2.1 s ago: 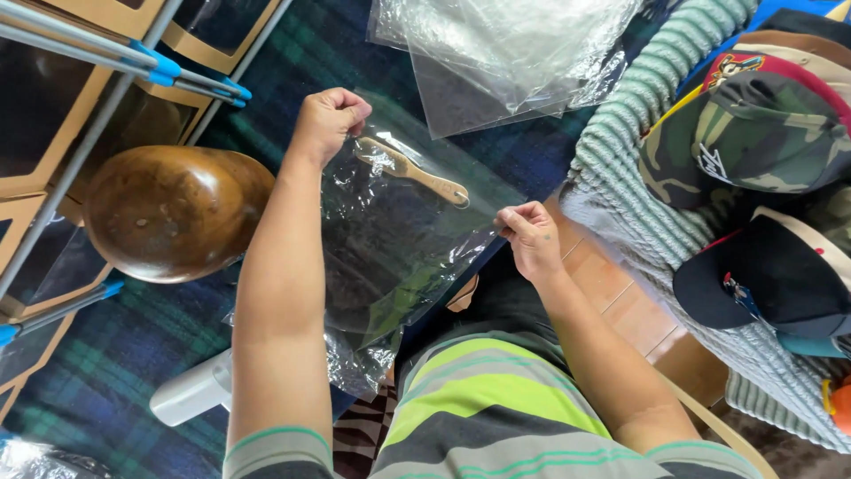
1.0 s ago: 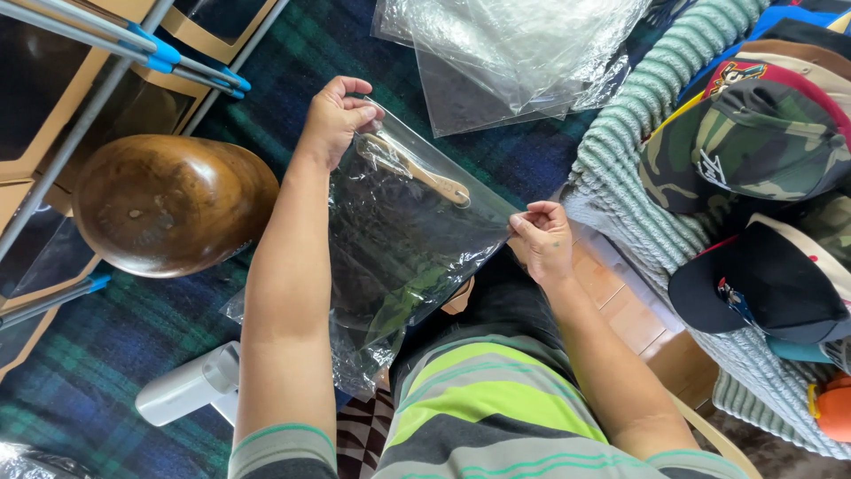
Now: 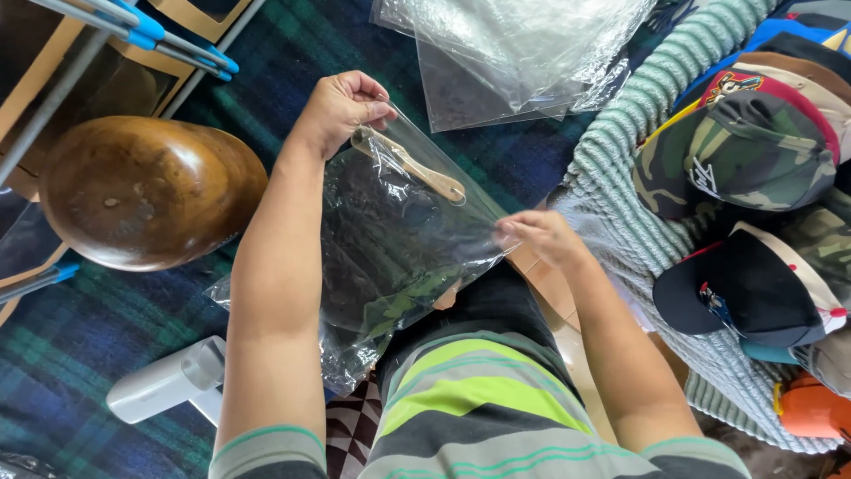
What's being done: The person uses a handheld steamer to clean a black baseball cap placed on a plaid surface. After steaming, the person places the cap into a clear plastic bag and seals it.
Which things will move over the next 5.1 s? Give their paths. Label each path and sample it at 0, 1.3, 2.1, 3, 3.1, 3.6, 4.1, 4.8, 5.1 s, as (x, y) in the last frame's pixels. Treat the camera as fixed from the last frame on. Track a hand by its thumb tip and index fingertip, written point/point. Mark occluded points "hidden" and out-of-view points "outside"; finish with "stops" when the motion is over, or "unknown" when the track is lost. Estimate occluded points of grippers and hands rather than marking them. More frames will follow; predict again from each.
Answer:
clear plastic bag with dark camouflage cap inside: (392, 246) (375, 224) (357, 223) (316, 306) (307, 309) (311, 314) (315, 317) (309, 319) (310, 286)
left hand: (395, 108)/(390, 100) (301, 199)/(304, 210) (257, 257)/(267, 256) (240, 400)/(250, 370) (260, 378)/(266, 359) (245, 369)/(232, 355) (271, 359)/(251, 339) (222, 348)/(219, 349) (231, 314)/(225, 316)
right hand: (503, 224)/(495, 224) (478, 214)/(470, 207) (432, 160)/(421, 151) (404, 249)/(409, 257) (392, 256)/(395, 263) (386, 260)/(372, 235) (398, 292)/(363, 274) (321, 235)/(314, 235) (320, 202)/(320, 195)

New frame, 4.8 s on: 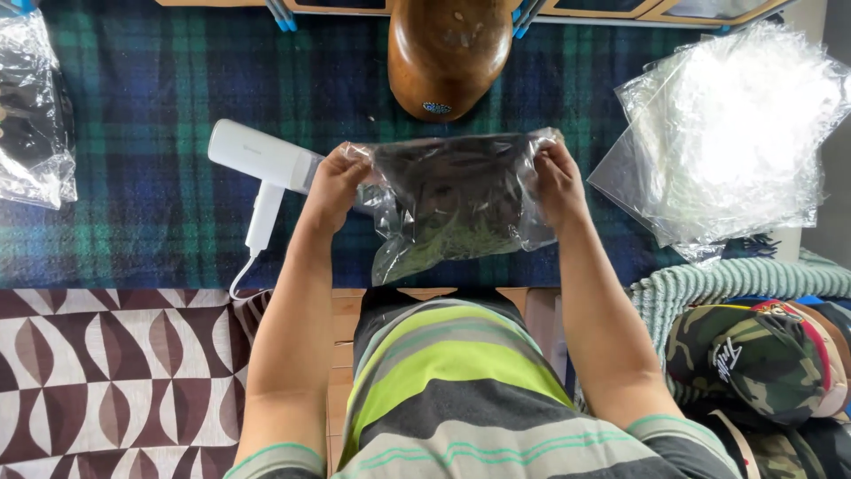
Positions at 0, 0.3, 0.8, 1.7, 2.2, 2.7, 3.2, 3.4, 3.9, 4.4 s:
clear plastic bag with dark camouflage cap inside: (455, 200) (434, 190) (435, 189) (438, 190) (433, 193) (434, 194) (436, 189) (435, 190) (436, 187) (438, 213)
left hand: (375, 162)/(375, 159) (366, 155)/(354, 153) (384, 196)/(370, 197) (391, 206)/(386, 208) (361, 206)/(361, 208) (369, 209)/(364, 204) (368, 209)/(364, 200) (365, 208)/(353, 181) (374, 192)/(353, 179) (368, 226)/(371, 227)
right hand: (528, 156)/(525, 151) (509, 145)/(506, 143) (493, 213)/(491, 211) (508, 194)/(509, 198) (504, 207)/(504, 209) (504, 158)/(502, 162) (507, 144)/(507, 145) (519, 139)/(522, 132) (488, 181)/(511, 159) (486, 190)/(493, 181)

